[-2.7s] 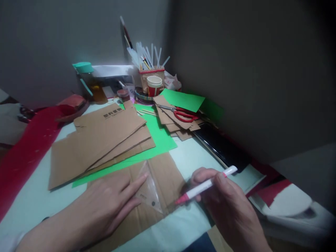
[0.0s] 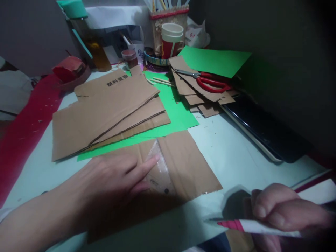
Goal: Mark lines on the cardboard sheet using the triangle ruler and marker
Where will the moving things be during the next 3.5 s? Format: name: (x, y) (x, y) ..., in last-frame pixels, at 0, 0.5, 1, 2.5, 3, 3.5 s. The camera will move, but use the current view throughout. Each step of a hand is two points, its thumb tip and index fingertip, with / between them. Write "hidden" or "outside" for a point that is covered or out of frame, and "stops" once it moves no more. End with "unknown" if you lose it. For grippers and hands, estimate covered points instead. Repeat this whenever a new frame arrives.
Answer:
white and pink marker: hidden hidden (306, 208) hidden hidden (210, 147)
clear triangle ruler: (159, 172) (162, 172) (167, 177) hidden hidden hidden
left hand: (141, 179)/(156, 158) (150, 176)/(160, 163) (132, 165)/(159, 153) unknown

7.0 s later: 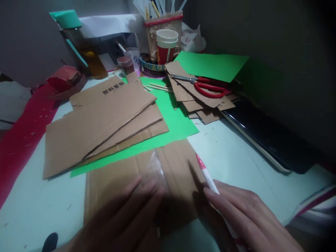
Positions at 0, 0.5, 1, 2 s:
white and pink marker: hidden hidden (235, 181) (192, 154)
left hand: (143, 216)/(157, 214) (155, 227)/(160, 218) (150, 219)/(163, 203) (145, 219)/(151, 217)

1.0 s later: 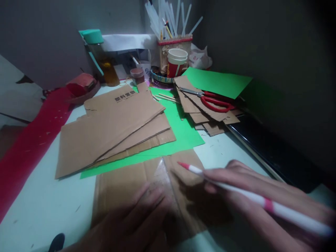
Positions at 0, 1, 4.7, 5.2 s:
white and pink marker: (244, 195) (202, 165) (241, 200) (198, 160)
clear triangle ruler: (164, 193) (162, 189) (176, 221) (176, 221)
creased brown cardboard sheet: (153, 200) (153, 200) (158, 211) (158, 203)
left hand: (154, 229)/(169, 212) (153, 227)/(158, 226) unknown
right hand: (216, 185)/(200, 173) (186, 160)/(173, 162) (229, 209)/(217, 189) (194, 175)/(188, 171)

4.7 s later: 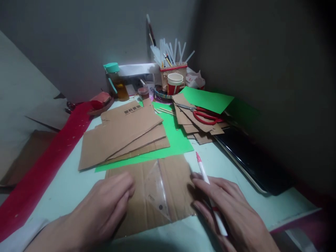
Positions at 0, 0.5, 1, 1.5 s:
white and pink marker: (210, 193) (183, 162) (187, 165) (190, 158)
creased brown cardboard sheet: (148, 196) (150, 195) (154, 196) (157, 205)
right hand: (202, 200)/(192, 183) (180, 174)/(174, 170) (177, 186)/(178, 176) (181, 196)/(187, 184)

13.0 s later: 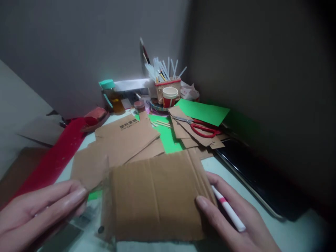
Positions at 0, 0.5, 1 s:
white and pink marker: (223, 203) (208, 226) (205, 230)
clear triangle ruler: hidden (153, 205) (163, 202)
white marker cap: hidden (126, 206) (143, 196)
right hand: (184, 198)/(183, 164) (209, 239)/(187, 216) (211, 244)/(184, 225)

